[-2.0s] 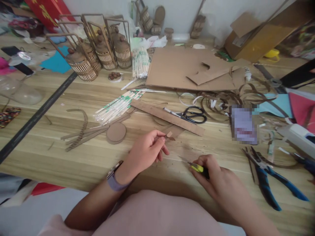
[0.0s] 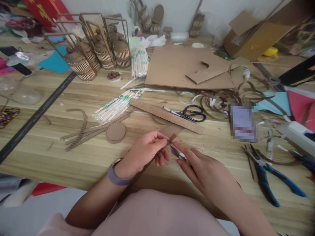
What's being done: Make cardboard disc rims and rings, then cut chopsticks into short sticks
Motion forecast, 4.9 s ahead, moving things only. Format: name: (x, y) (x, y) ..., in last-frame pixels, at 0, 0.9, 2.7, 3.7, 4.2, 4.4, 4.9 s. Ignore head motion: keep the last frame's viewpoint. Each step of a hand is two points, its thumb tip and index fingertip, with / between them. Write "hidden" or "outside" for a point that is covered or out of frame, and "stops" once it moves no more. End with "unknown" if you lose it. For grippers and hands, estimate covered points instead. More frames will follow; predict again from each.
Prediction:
yellow and black utility knife: (183, 157) (183, 157) (187, 159) (189, 165) (191, 167) (186, 164) (186, 164)
narrow corrugated cardboard strip: (167, 142) (168, 142) (174, 142) (174, 140) (174, 139) (180, 147) (181, 149)
left hand: (168, 138)/(169, 143) (170, 140)/(169, 144) (171, 143)/(174, 151) (171, 143)/(174, 149) (170, 145)/(171, 150) (176, 151)/(177, 156) (178, 154)/(180, 162)

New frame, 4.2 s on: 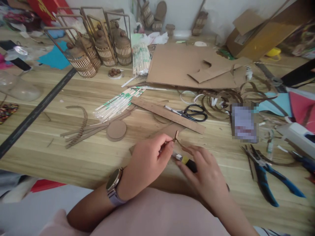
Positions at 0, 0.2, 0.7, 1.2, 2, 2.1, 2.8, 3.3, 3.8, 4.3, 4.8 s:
narrow corrugated cardboard strip: (175, 138) (181, 146) (183, 148) (182, 150) (186, 150) (187, 151) (186, 153) (184, 153) (177, 148) (183, 151) (172, 151)
left hand: (172, 143)/(172, 149) (177, 150)/(179, 155) (179, 153)/(181, 160) (176, 153)/(180, 159) (184, 156)/(186, 149) (187, 160)/(188, 147) (183, 157)/(187, 158) (178, 154)/(183, 158) (174, 149)/(178, 155) (184, 153)/(184, 156) (163, 152)/(170, 152)
right hand: (179, 159)/(182, 150) (186, 152)/(186, 147) (186, 153)/(183, 152) (187, 156)/(185, 156) (190, 160)/(189, 159) (192, 161)/(192, 160) (191, 164)/(189, 165) (191, 164)/(190, 163) (214, 155)/(211, 159) (195, 149)/(192, 145) (215, 147)/(215, 145)

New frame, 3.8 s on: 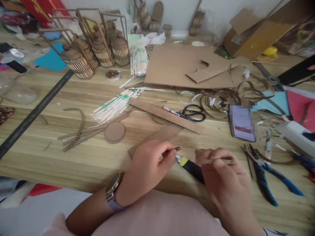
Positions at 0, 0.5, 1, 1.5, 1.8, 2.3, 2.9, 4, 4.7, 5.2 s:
narrow corrugated cardboard strip: (175, 149) (181, 152) (171, 152) (167, 120) (222, 122) (214, 120) (184, 131) (193, 134) (180, 137) (189, 126)
left hand: (173, 151)/(176, 157) (183, 155)/(183, 158) (161, 154)/(169, 154) (184, 143)/(183, 150) (183, 144)/(183, 139) (177, 146)/(179, 150) (183, 150)/(182, 159) (183, 154)/(183, 163) (184, 158)/(183, 162) (182, 158)/(181, 167)
right hand: (213, 157)/(210, 161) (194, 150)/(191, 146) (214, 148)/(214, 146) (182, 151)/(180, 156) (193, 141)/(192, 145) (189, 145)/(191, 145) (190, 152)/(185, 152) (192, 153)/(190, 156) (192, 156)/(191, 157) (191, 158)/(186, 160)

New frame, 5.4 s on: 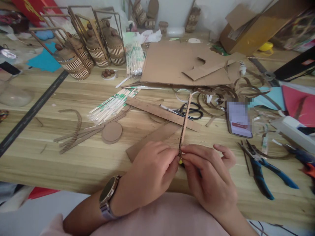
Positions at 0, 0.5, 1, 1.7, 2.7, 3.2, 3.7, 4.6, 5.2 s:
narrow corrugated cardboard strip: (185, 127) (184, 130) (187, 132) (199, 131) (184, 130) (181, 130) (180, 128) (182, 128) (183, 130)
left hand: (176, 157)/(177, 168) (182, 158)/(182, 165) (174, 154)/(178, 165) (174, 154)/(178, 163) (170, 149)/(175, 155) (169, 149)/(175, 152) (170, 149)/(174, 155) (166, 146)/(172, 150) (165, 145)/(172, 148)
right hand: (188, 156)/(182, 159) (189, 160)/(186, 164) (187, 160)/(182, 163) (187, 162)/(181, 166) (185, 161)/(180, 161) (184, 162)/(180, 164) (185, 164)/(182, 164) (186, 166)/(183, 176) (186, 166)/(183, 170)

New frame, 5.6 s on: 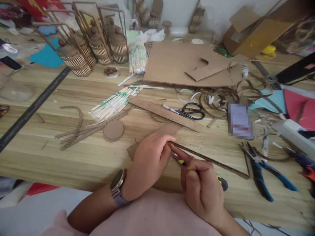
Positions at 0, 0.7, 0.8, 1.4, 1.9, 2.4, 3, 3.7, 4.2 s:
narrow corrugated cardboard strip: (199, 155) (185, 135) (185, 135) (181, 138) (183, 138) (182, 139) (180, 141) (179, 138) (177, 139)
left hand: (166, 144)/(176, 142) (175, 149)/(181, 151) (175, 149)/(181, 152) (174, 150)/(180, 149) (173, 147)/(180, 146) (175, 148)/(181, 147) (172, 147)/(177, 145) (174, 146)/(179, 139) (171, 147)/(177, 140)
right hand: (189, 167)/(187, 174) (185, 159)/(182, 158) (185, 160)/(182, 158) (187, 162)/(186, 159) (186, 161)/(184, 158) (182, 158)/(180, 159) (183, 160)/(181, 158) (185, 159)/(181, 161) (185, 159)/(180, 157)

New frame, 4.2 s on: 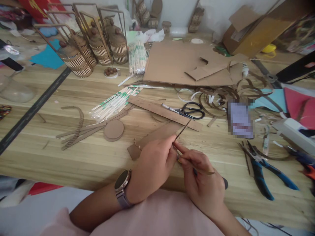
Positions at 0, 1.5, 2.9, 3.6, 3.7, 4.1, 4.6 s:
left hand: (171, 146)/(177, 140) (174, 144)/(178, 142) (169, 145)/(176, 134) (171, 146)/(177, 130) (170, 146)/(177, 132) (172, 146)/(179, 132) (170, 145)/(177, 134)

